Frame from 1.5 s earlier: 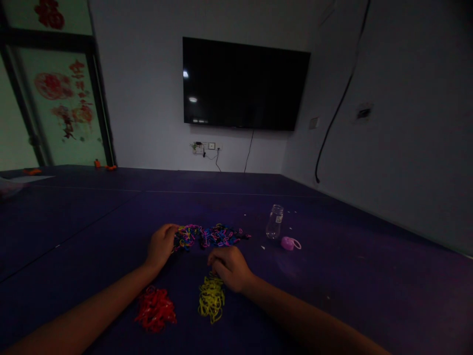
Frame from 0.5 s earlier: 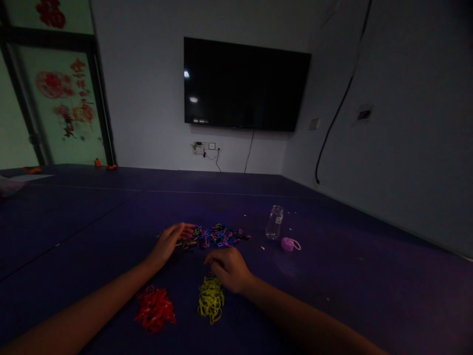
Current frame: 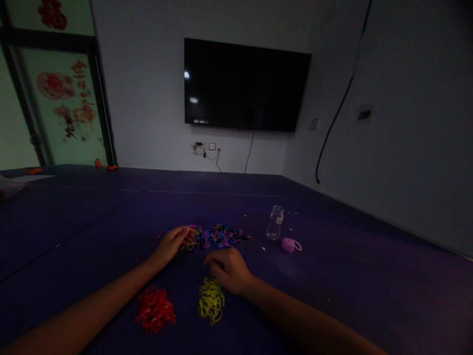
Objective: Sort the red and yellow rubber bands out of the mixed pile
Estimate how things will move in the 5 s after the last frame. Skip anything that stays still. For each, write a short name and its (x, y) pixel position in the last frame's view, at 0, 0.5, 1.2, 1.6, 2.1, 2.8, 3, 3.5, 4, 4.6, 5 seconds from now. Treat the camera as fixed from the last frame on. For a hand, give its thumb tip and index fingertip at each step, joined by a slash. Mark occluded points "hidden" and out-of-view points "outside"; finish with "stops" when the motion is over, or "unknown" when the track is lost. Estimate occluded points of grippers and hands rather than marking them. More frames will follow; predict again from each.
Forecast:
left hand: (190, 227)/(193, 234) (194, 230)/(194, 242) (182, 233)/(184, 227) (188, 235)/(192, 226) (189, 235)/(195, 226) (184, 229)/(189, 221) (185, 231)/(185, 224) (193, 236)/(193, 223) (198, 244)/(195, 232) (201, 247)/(206, 252) (195, 240)/(195, 245)
right hand: (214, 266)/(202, 268) (214, 267)/(202, 268) (214, 266)/(202, 268) (214, 266)/(202, 268) (214, 266)/(201, 268) (213, 267)/(201, 268) (213, 267)/(201, 269) (213, 267)/(201, 268) (213, 267)/(201, 268) (213, 267)/(201, 268) (215, 260)/(206, 259)

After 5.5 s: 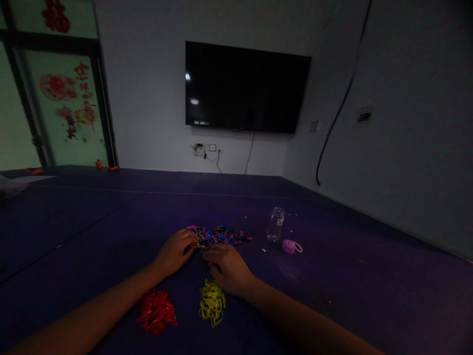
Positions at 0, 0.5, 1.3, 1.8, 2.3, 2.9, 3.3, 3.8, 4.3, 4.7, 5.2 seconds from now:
yellow rubber band: (202, 248) (202, 248) (207, 249) (211, 272) (212, 278) hidden hidden hidden hidden hidden hidden
right hand: (212, 266)/(200, 266) (214, 257)/(206, 259) (209, 259)/(205, 265) (210, 262)/(215, 284) (211, 253)/(210, 275) (210, 253)/(212, 276) (212, 251)/(213, 264) (213, 250)/(212, 264) (210, 256)/(210, 266) stops

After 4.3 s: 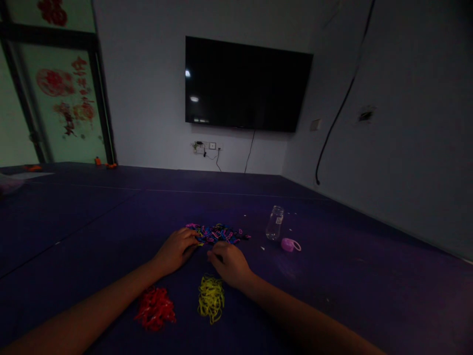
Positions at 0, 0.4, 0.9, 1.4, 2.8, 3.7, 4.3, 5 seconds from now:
yellow rubber band: (200, 245) (200, 245) (200, 245) (200, 245) (201, 251) (212, 274) hidden hidden
left hand: (196, 247)/(201, 248) (195, 247)/(198, 250) (195, 245)/(195, 251) (196, 243)/(197, 248) (200, 249)/(204, 250) (194, 239)/(197, 241) (188, 243)/(192, 242) (189, 239)/(191, 241)
right hand: (209, 253)/(209, 264) (209, 254)/(209, 263) (209, 254)/(209, 264) (209, 254)/(208, 264) (206, 257)/(197, 260) (213, 270)/(221, 280) (212, 257)/(214, 270) (209, 258)/(217, 271)

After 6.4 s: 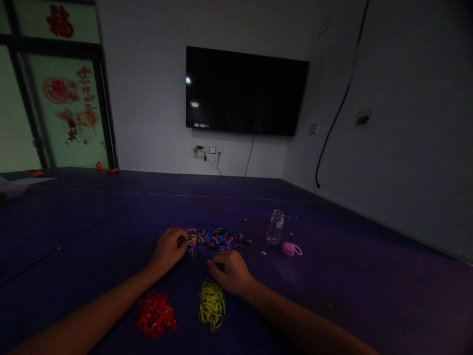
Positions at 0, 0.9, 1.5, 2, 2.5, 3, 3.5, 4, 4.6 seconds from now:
yellow rubber band: hidden hidden hidden (197, 249) (199, 250) (201, 253) (206, 263) (210, 277) hidden
left hand: (183, 242)/(188, 241) (195, 252)/(197, 253) (193, 255)/(196, 256) (197, 251)/(196, 256) (199, 249)/(198, 253) (199, 251)/(202, 255) (189, 237)/(193, 237) (191, 242)/(195, 243) (190, 245)/(195, 245)
right hand: (210, 264)/(217, 277) (209, 265)/(216, 278) (209, 266)/(216, 278) (209, 266)/(216, 278) (209, 264)/(210, 275) (206, 264)/(195, 262) (211, 262)/(207, 274) (210, 272)/(218, 285) (208, 266)/(213, 281)

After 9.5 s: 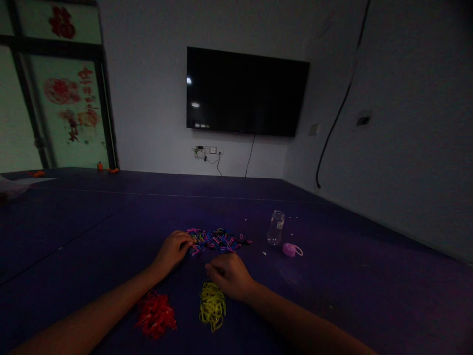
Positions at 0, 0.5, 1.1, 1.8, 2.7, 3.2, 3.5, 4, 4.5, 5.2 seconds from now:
yellow rubber band: hidden hidden (195, 241) (198, 243) (200, 252) (201, 253) (201, 253) (203, 259) (209, 279) hidden
left hand: (192, 242)/(195, 246) (192, 244)/(196, 248) (193, 242)/(198, 245) (195, 246)/(201, 247) (198, 251)/(200, 252) (200, 251)/(199, 252) (200, 252)/(200, 252) (197, 240)/(196, 246) (187, 230)/(189, 246) (189, 230)/(189, 250)
right hand: (208, 267)/(217, 283) (207, 268)/(218, 282) (208, 268)/(218, 281) (209, 265)/(216, 279) (206, 267)/(198, 257) (206, 265)/(195, 259) (205, 266)/(194, 262) (207, 264)/(201, 271) (208, 271)/(220, 286) (209, 267)/(219, 282)

